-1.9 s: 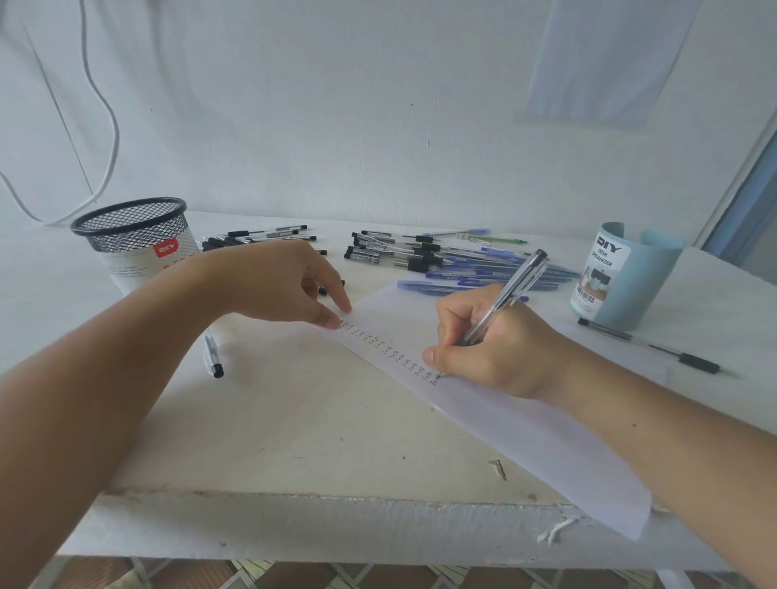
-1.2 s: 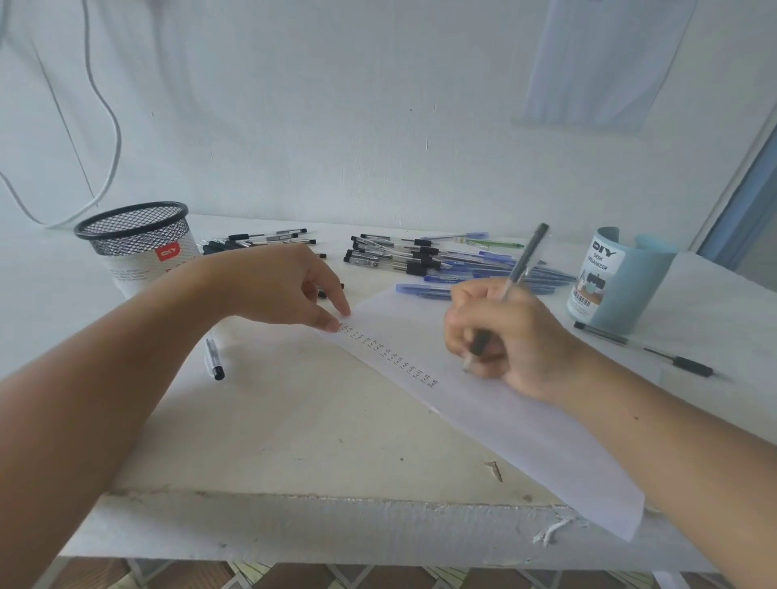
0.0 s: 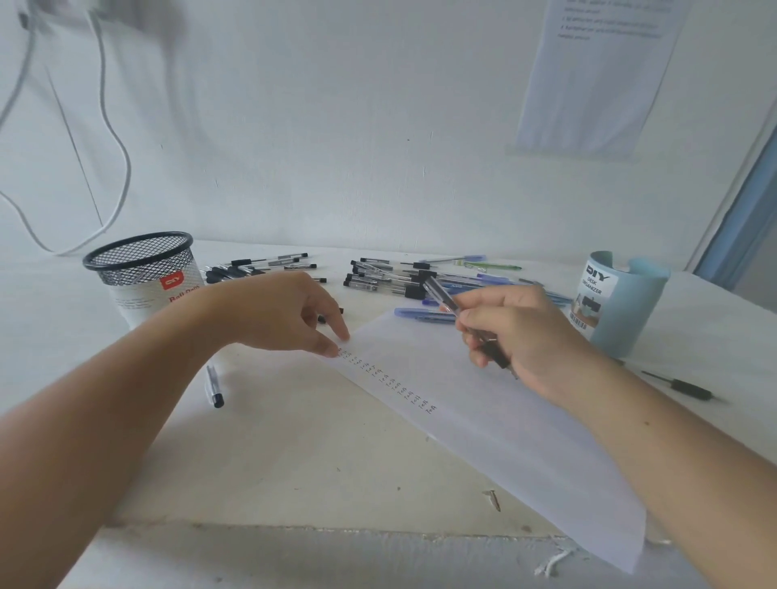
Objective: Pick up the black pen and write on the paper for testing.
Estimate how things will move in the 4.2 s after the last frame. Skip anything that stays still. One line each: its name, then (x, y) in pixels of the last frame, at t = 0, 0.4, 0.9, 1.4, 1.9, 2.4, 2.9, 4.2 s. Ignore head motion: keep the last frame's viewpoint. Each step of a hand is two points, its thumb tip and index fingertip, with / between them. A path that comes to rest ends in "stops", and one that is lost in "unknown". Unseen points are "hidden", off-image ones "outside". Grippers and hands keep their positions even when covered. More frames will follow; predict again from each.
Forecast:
clear pen with black grip: (469, 324) (426, 278) (384, 264) hidden hidden hidden hidden hidden
clear pen with black grip: hidden hidden (286, 264) (286, 264) (284, 266) (340, 190) (495, 311) (483, 326)
right hand: (462, 321)/(445, 315) (439, 282)/(435, 273) (403, 264)/(386, 268) (361, 252)/(353, 254) (314, 263)/(309, 268) (353, 128)/(353, 140) (445, 259)/(419, 237) (416, 366)/(439, 360)

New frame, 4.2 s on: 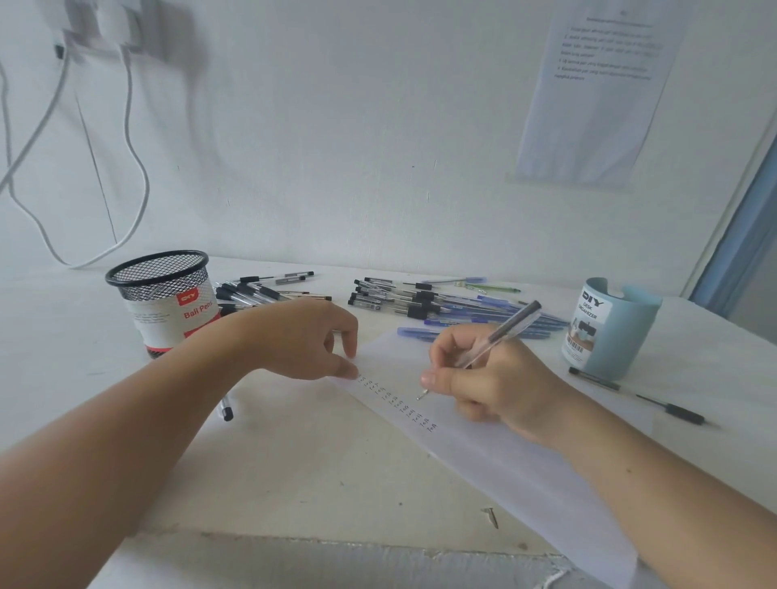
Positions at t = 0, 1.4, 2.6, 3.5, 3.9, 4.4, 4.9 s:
clear pen with black grip: (483, 349) (494, 370) (496, 315) (392, 276) hidden hidden hidden
clear pen with black grip: hidden hidden hidden hidden hidden (308, 292) (421, 242)
left hand: (359, 369)/(352, 356) (376, 374)/(352, 355) (354, 370)/(355, 355) stops
right hand: (418, 385)/(441, 379) (432, 405)/(471, 401) (467, 297)/(470, 278) (412, 281)/(394, 279) (349, 275)/(345, 278) (340, 285)/(334, 295) (422, 186)/(414, 199)

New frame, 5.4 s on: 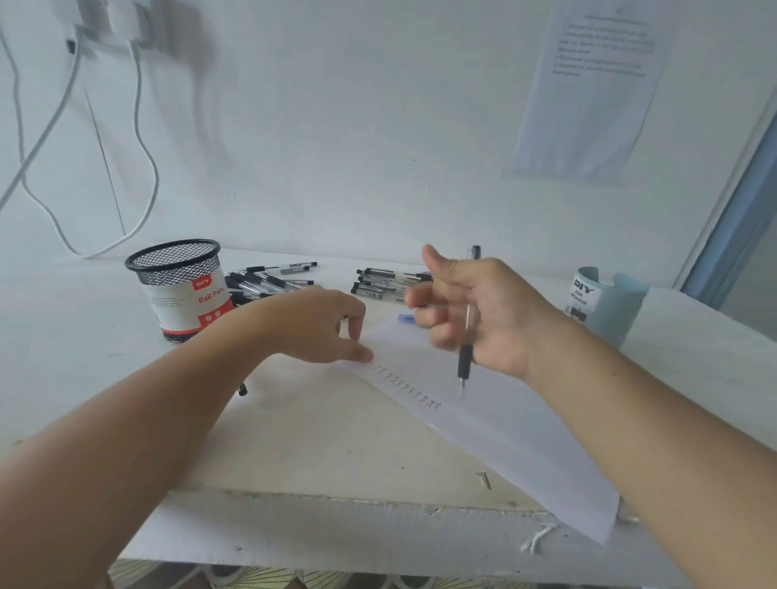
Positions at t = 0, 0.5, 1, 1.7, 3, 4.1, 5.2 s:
clear pen with black grip: (469, 321) (493, 346) (497, 351) (499, 353) (461, 275) (391, 272) hidden
clear pen with black grip: (278, 267) (278, 267) (278, 267) (278, 267) (278, 267) (278, 267) (289, 255)
left hand: (375, 355)/(353, 341) (373, 351)/(355, 341) (372, 350)/(354, 342) (371, 348)/(352, 343) (354, 347)/(362, 339) (352, 349)/(359, 336) (347, 355)/(353, 340)
right hand: (420, 250)/(439, 289) (436, 388)/(447, 378) (433, 388)/(473, 389) (434, 387)/(473, 388) (448, 253)/(440, 275) (402, 277)/(393, 275) (327, 246)/(318, 249)

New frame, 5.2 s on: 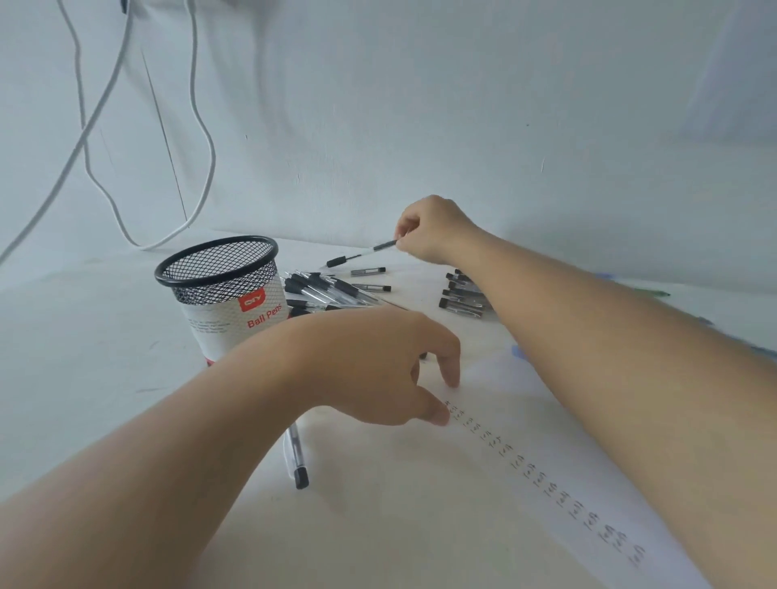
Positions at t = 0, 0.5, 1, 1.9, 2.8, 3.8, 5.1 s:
clear pen with black grip: (362, 254) (686, 242) outside outside outside (767, 323) (509, 281)
left hand: (451, 418)/(458, 391) (454, 413)/(465, 390) (456, 415)/(468, 392) (455, 413)/(467, 397) (451, 410)/(465, 394) (457, 412)/(465, 388) (450, 411)/(406, 400)
right hand: (407, 241)/(396, 245) (609, 121)/(593, 189) (692, 295)/(650, 478) (644, 540)/(738, 554) (652, 541)/(761, 559) (652, 255)/(618, 282) (508, 269)/(488, 272)

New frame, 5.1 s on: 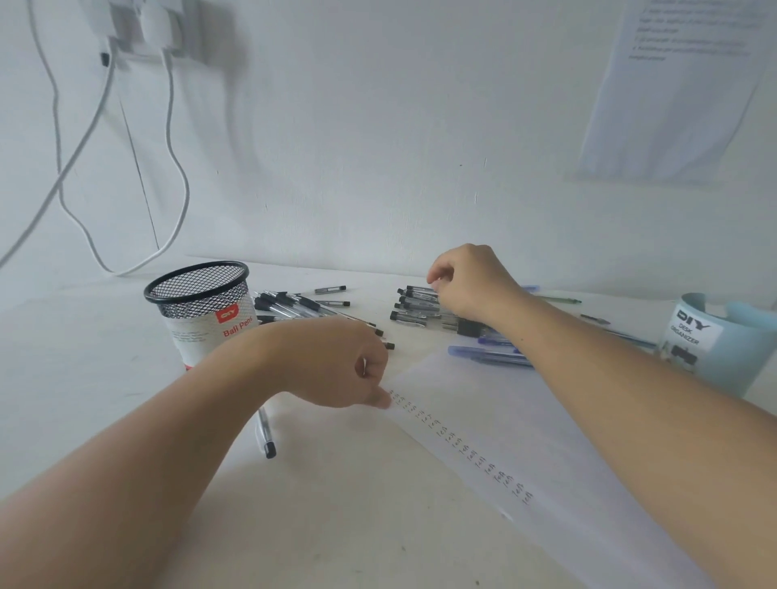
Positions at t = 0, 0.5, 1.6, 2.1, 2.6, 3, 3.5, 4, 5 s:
clear pen with black grip: (317, 291) (317, 291) (584, 351) (585, 441) (643, 440) (630, 446) (637, 448) (640, 444) (511, 286)
left hand: (393, 397)/(357, 389) (396, 394)/(362, 388) (389, 397)/(365, 391) (407, 392)/(370, 398) (422, 407)/(367, 391) (423, 406)/(366, 391) (422, 406)/(366, 392) (423, 407)/(366, 392) (407, 400)/(363, 388)
right hand: (445, 283)/(430, 286) (356, 281)/(329, 275) (546, 257)/(572, 313) (529, 421)/(517, 446) (531, 476)/(585, 479) (522, 478)/(573, 477) (526, 472)/(584, 479) (534, 470)/(589, 477) (501, 271)/(488, 283)

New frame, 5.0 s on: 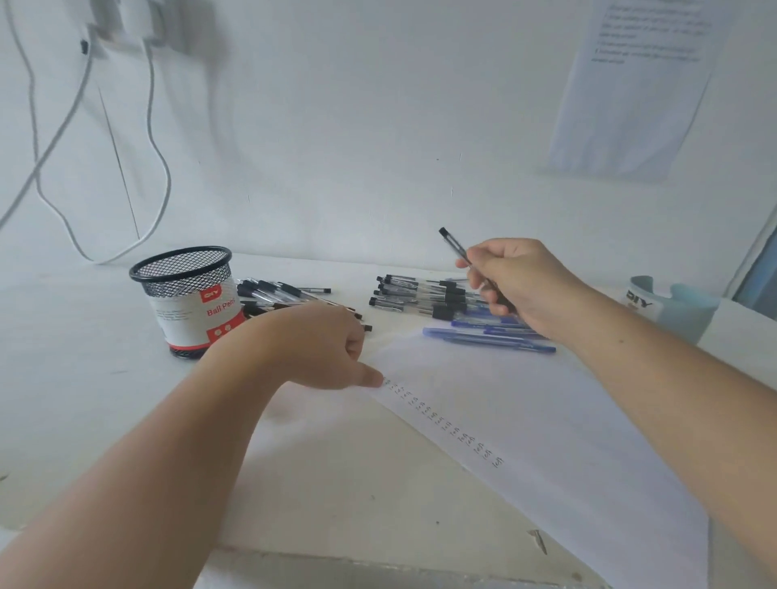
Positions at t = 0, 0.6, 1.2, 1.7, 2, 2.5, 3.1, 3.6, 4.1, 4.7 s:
clear pen with black grip: (477, 268) (422, 282) hidden hidden hidden hidden hidden hidden hidden hidden
clear pen with black grip: hidden hidden hidden (349, 314) (434, 267) (528, 322) (529, 362) (554, 379) (560, 390) (561, 390)
right hand: (471, 256)/(459, 267) (452, 279)/(435, 284) (410, 296)/(396, 298) (368, 319)/(370, 317) (445, 224)/(446, 223) (533, 252)/(537, 295) (525, 278)/(471, 388) (480, 437)/(505, 433) (491, 437)/(534, 441) (490, 438)/(534, 443)

